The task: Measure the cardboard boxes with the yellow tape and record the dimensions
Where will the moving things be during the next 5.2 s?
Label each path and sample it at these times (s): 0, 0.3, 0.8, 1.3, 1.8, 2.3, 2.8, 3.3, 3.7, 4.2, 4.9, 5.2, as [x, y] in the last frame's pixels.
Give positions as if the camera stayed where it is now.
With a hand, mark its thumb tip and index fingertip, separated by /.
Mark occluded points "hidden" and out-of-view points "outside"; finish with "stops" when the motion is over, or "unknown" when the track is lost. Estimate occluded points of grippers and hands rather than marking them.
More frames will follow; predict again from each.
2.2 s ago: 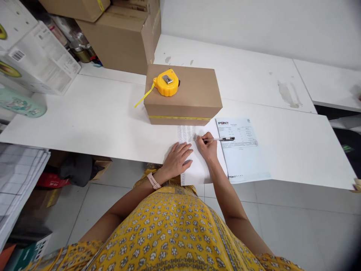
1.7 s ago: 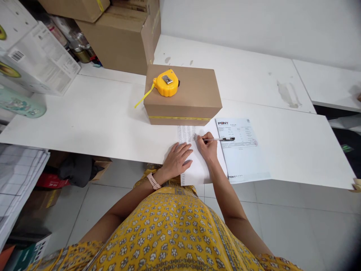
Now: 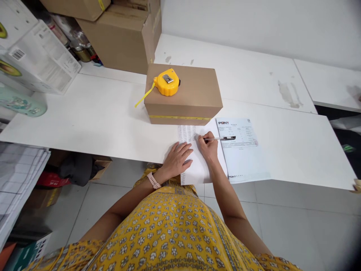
yellow tape measure: [168, 82] [168, 82] [168, 82] [168, 82] [171, 82] [181, 169] [131, 101] [130, 81] [130, 80] [147, 118] [185, 121] [188, 120]
black and clear pen: [217, 139] [218, 139] [223, 141] [211, 146] [213, 147] [219, 154] stops
left hand: [191, 160]/[194, 152] [192, 160]/[194, 152] [191, 160]/[193, 152] [178, 125]/[178, 117] [180, 96]/[174, 78] [189, 177]/[187, 161] [134, 99]/[137, 96] [133, 69]/[136, 75] [132, 68]/[138, 77] [153, 122]/[160, 114] [188, 105]/[191, 113] [192, 104]/[194, 111]
right hand: [199, 136]/[204, 141] [199, 136]/[204, 141] [204, 133]/[207, 139] [221, 144]/[214, 132] [222, 139]/[217, 133] [195, 163]/[186, 164] [235, 109]/[237, 104] [216, 87]/[214, 82] [215, 88]/[215, 84] [221, 89]/[220, 91] [198, 58]/[191, 62] [192, 67]/[188, 64]

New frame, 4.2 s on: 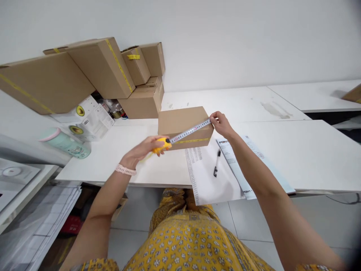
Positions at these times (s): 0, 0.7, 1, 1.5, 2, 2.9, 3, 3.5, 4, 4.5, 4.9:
yellow tape measure: [162, 145] [189, 144] [192, 142] [198, 154] [177, 150] [168, 136] [183, 148] [193, 164] [194, 166] [194, 165] [186, 174]
small cardboard box with yellow tape stripe: [185, 128] [185, 128] [185, 128] [185, 128] [185, 128] [186, 121] [187, 120] [187, 118] [187, 119] [186, 119] [186, 128]
left hand: [167, 144]/[171, 140] [188, 131]/[191, 136] [191, 130]/[193, 135] [201, 143]/[200, 147] [181, 148]/[173, 142] [173, 131]/[167, 127] [186, 144]/[180, 139] [197, 159]/[193, 155] [197, 162]/[192, 156] [198, 164]/[192, 156] [191, 177]/[185, 163]
right hand: [210, 118]/[211, 119] [190, 104]/[187, 106] [187, 109]/[185, 108] [186, 111]/[184, 109] [217, 103]/[214, 100] [207, 102]/[204, 102] [207, 102]/[203, 102] [205, 105]/[199, 98] [198, 108]/[190, 101] [196, 110]/[190, 101] [202, 121]/[196, 110]

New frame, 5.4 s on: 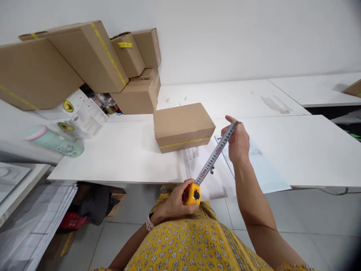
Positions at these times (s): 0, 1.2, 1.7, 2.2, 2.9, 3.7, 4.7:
yellow tape measure: [192, 194] [166, 133] [172, 120] [172, 117] stops
black and clear pen: [213, 169] [214, 159] [215, 164] [215, 156] [211, 154] stops
left hand: [197, 208]/[196, 183] [176, 149]/[163, 125] [176, 126]/[175, 113] [187, 155]/[190, 148] [185, 181]/[194, 166] stops
right hand: [235, 124]/[222, 119] [214, 152]/[216, 157] [214, 153]/[212, 152] [208, 149]/[201, 154] [196, 152]/[201, 156] stops

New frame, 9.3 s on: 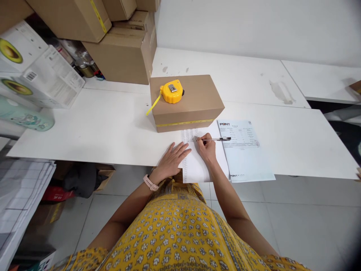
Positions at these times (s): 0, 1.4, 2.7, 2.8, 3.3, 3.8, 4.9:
yellow tape measure: [173, 91] [184, 100] [133, 92] [133, 93] [132, 91] [142, 112] [184, 131]
black and clear pen: [213, 139] [217, 153] stops
left hand: [178, 165]/[190, 151] [187, 86]/[187, 88] [132, 83]/[136, 86] [133, 82]/[136, 87] [131, 80]/[136, 83] [147, 118]/[153, 108] [191, 123]/[192, 125]
right hand: [197, 138]/[201, 142] [227, 112]/[211, 115] [209, 88]/[212, 95] [210, 88]/[211, 96] [209, 89]/[212, 97] [217, 74]/[218, 81] [184, 77]/[180, 75]

